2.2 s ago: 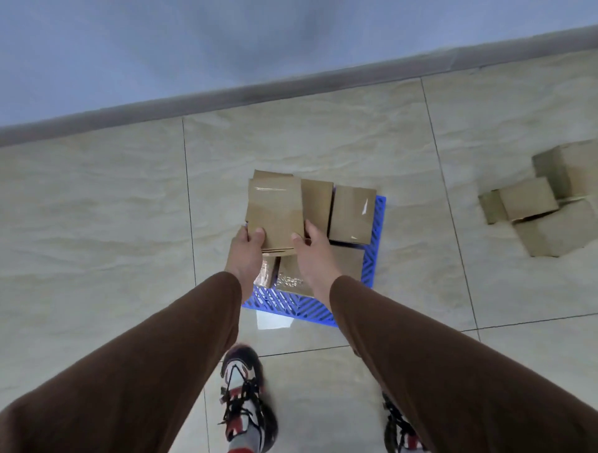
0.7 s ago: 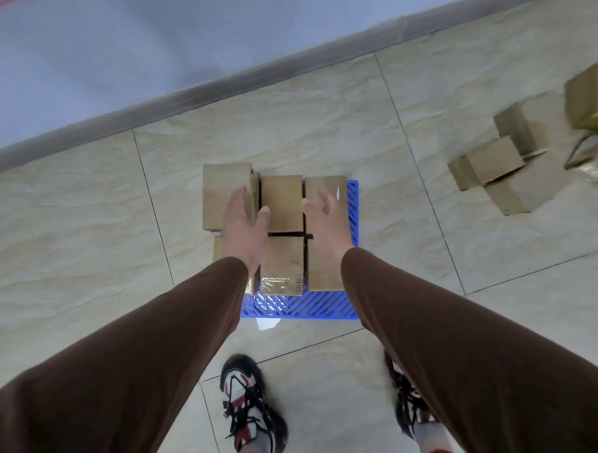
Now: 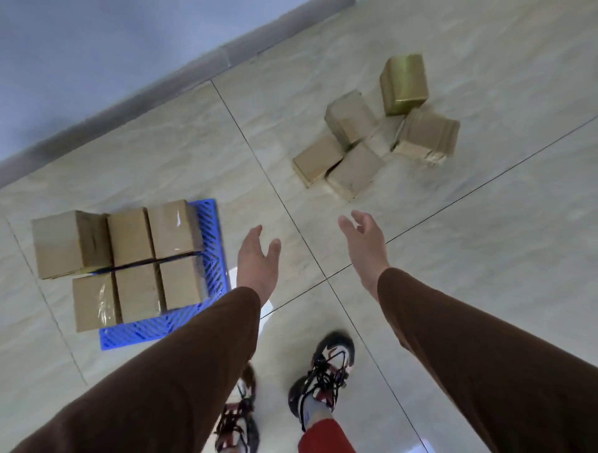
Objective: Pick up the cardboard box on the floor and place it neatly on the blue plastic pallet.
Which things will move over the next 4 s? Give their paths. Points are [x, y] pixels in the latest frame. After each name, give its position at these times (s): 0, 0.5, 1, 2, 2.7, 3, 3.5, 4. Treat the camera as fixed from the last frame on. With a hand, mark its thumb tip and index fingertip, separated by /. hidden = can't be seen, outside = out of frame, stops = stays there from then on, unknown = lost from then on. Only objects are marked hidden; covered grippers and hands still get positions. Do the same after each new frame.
plain cardboard box with torn corner: [351, 119] [351, 119] [351, 119] [343, 103] [258, 130] [208, 181] [130, 223] [113, 236]
left hand: [274, 239]/[258, 226] [310, 180]/[292, 173] [323, 121]/[301, 121] [336, 97]/[335, 103] [239, 126]/[239, 125] [188, 181]/[195, 192] [116, 242]/[115, 235] [110, 254]/[118, 260]
right hand: [341, 215]/[348, 210] [386, 141]/[386, 147] [415, 91]/[416, 96] [364, 87]/[357, 89] [274, 118]/[274, 115] [224, 173]/[226, 165] [138, 232]/[143, 220] [120, 244]/[130, 233]

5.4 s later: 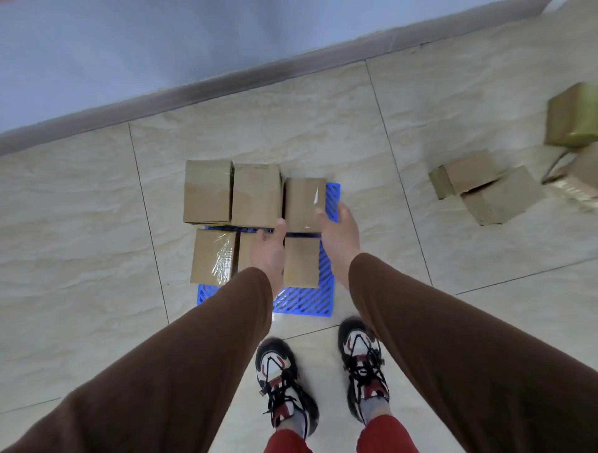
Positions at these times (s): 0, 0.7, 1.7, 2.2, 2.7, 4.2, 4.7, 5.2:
creased cardboard box: [576, 177] [576, 177] [576, 177] [569, 185] [590, 163] [335, 205] [312, 196] [308, 194]
left hand: [284, 214]/[272, 229] [554, 227]/[504, 225] outside/[576, 160] outside/[567, 195] outside/[585, 164] [330, 228]/[311, 232] [307, 210]/[296, 224] [302, 216]/[299, 221]
right hand: [314, 205]/[334, 198] outside outside outside outside [358, 211]/[363, 211] [329, 202]/[335, 202] [326, 200]/[331, 199]

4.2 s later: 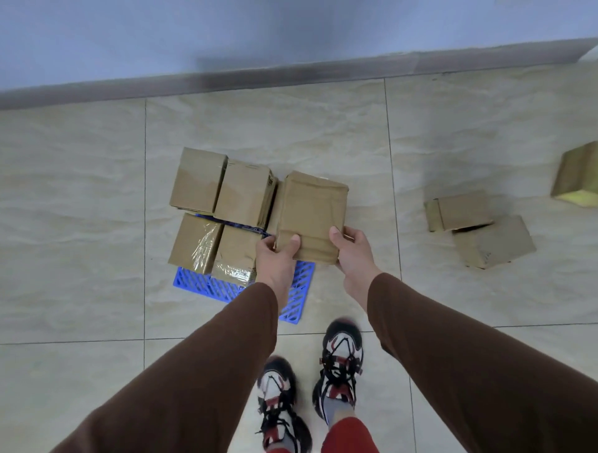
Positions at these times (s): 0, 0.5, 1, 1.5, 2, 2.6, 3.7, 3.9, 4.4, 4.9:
creased cardboard box: [312, 217] [294, 203] stops
cardboard box with small printed mark: [495, 242] [495, 242] [495, 242] [495, 242] [495, 242] [495, 242] [495, 242] [498, 241] [485, 243] [348, 263]
left hand: [298, 239]/[282, 239] [283, 217]/[276, 228] [281, 221]/[280, 225] [276, 219]/[268, 228] [277, 218]/[260, 232] [389, 262]/[377, 251] [470, 242]/[436, 235] [485, 240]/[459, 245] [467, 244]/[455, 248] [327, 266]/[317, 264]
right hand: [329, 228]/[337, 228] [309, 213]/[315, 214] [307, 210]/[314, 210] [301, 211]/[307, 210] [314, 213]/[334, 213] [458, 285]/[456, 278] [565, 225]/[579, 205] [529, 227]/[531, 221] [522, 236]/[513, 230] [385, 251]/[380, 242]

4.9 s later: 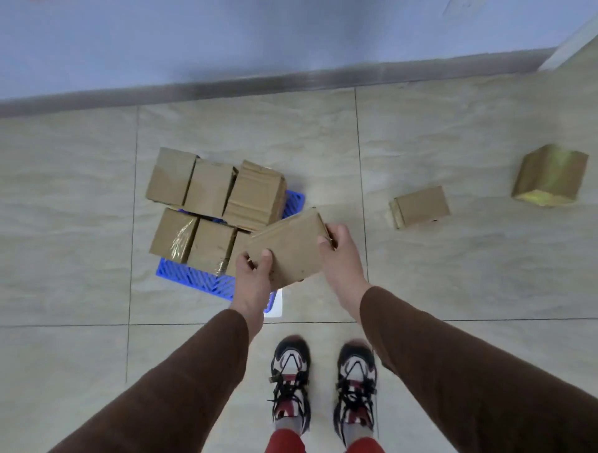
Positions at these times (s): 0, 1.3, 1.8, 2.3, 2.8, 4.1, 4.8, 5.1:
cardboard box with small printed mark: [288, 248] [148, 251] [158, 236] stops
small cardboard box: [420, 206] [420, 206] [420, 206] [420, 206] [420, 206] [420, 206] [417, 204] [401, 197]
left hand: [267, 250]/[262, 250] [129, 266]/[129, 251] [141, 247]/[149, 242] [144, 243]/[145, 240] [141, 242]/[132, 220] [370, 211]/[349, 185] [413, 199]/[392, 196] [390, 200]/[370, 190]
right hand: [322, 238]/[320, 231] [151, 245]/[171, 235] [160, 254]/[176, 234] [164, 252]/[182, 233] [203, 262]/[219, 246] [500, 222]/[525, 211] [441, 200]/[438, 196] [428, 193]/[423, 183]

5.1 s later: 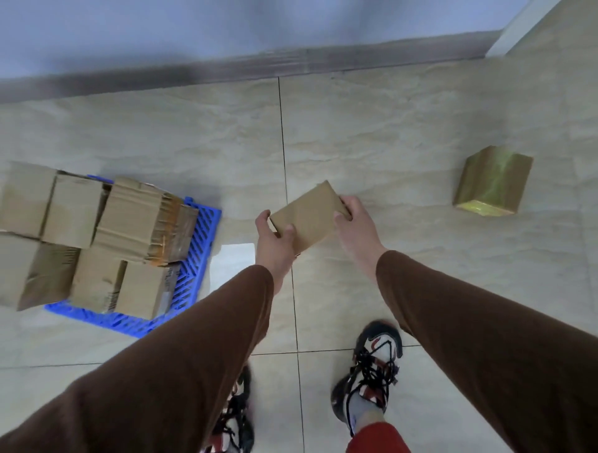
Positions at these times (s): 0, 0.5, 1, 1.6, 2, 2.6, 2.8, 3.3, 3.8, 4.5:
small cardboard box: [309, 217] [163, 275] [27, 323] [56, 287] [66, 279] stops
left hand: [289, 225]/[270, 211] [130, 300]/[118, 279] [0, 349]/[12, 339] [41, 310]/[36, 304] [57, 303]/[59, 300] [40, 326]/[50, 325] [57, 319]/[67, 319] [263, 319]/[258, 323] [364, 233]/[354, 233] [481, 171]/[455, 156]
right hand: [337, 214]/[335, 200] [184, 269]/[181, 240] [26, 322]/[37, 292] [57, 302]/[69, 276] [68, 297]/[85, 267] [84, 314]/[110, 289] [141, 331]/[171, 309] [397, 372]/[399, 356] [525, 278]/[523, 267] [548, 189]/[555, 188]

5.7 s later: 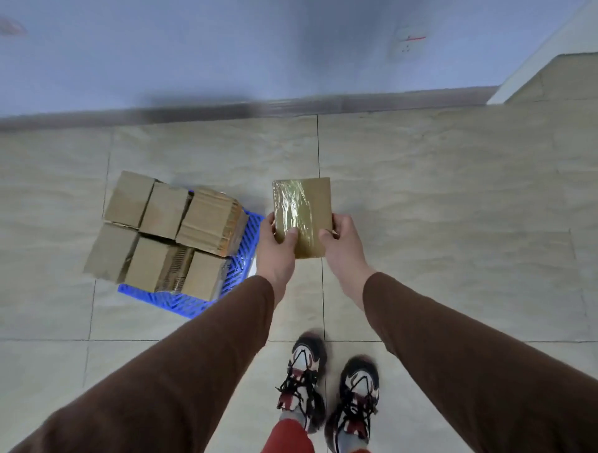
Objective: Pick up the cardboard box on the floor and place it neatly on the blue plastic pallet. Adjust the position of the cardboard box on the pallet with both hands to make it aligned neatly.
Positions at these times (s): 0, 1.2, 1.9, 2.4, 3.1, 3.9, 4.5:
cardboard box with clear tape: [130, 199] [130, 199] [130, 199] [130, 199] [130, 199] [126, 177] [127, 135]
plain cardboard box with torn corner: [165, 210] [165, 210] [165, 210] [165, 210] [165, 210] [157, 180] [156, 136]
creased cardboard box: [211, 221] [211, 221] [211, 221] [211, 221] [211, 221] [199, 176] [195, 132]
cardboard box with small printed mark: [111, 252] [111, 252] [111, 252] [111, 252] [111, 252] [134, 227] [134, 185]
small cardboard box: [152, 265] [152, 265] [152, 265] [152, 265] [152, 265] [166, 229] [164, 184]
cardboard box with yellow tape: [303, 216] [189, 289] [194, 275] [192, 275] [192, 275] [205, 229] [200, 183]
blue plastic pallet: [173, 301] [173, 301] [173, 301] [173, 301] [174, 301] [200, 269] [200, 229]
left hand: [292, 230]/[280, 214] [173, 304]/[170, 300] [177, 293]/[180, 294] [149, 309]/[148, 301] [133, 288]/[136, 293] [151, 263]/[158, 273] [150, 224]/[161, 233]
right hand: [324, 230]/[325, 218] [192, 302]/[200, 293] [194, 286]/[203, 279] [170, 314]/[212, 300] [195, 311]/[198, 319] [226, 271]/[233, 279] [224, 229]/[228, 234]

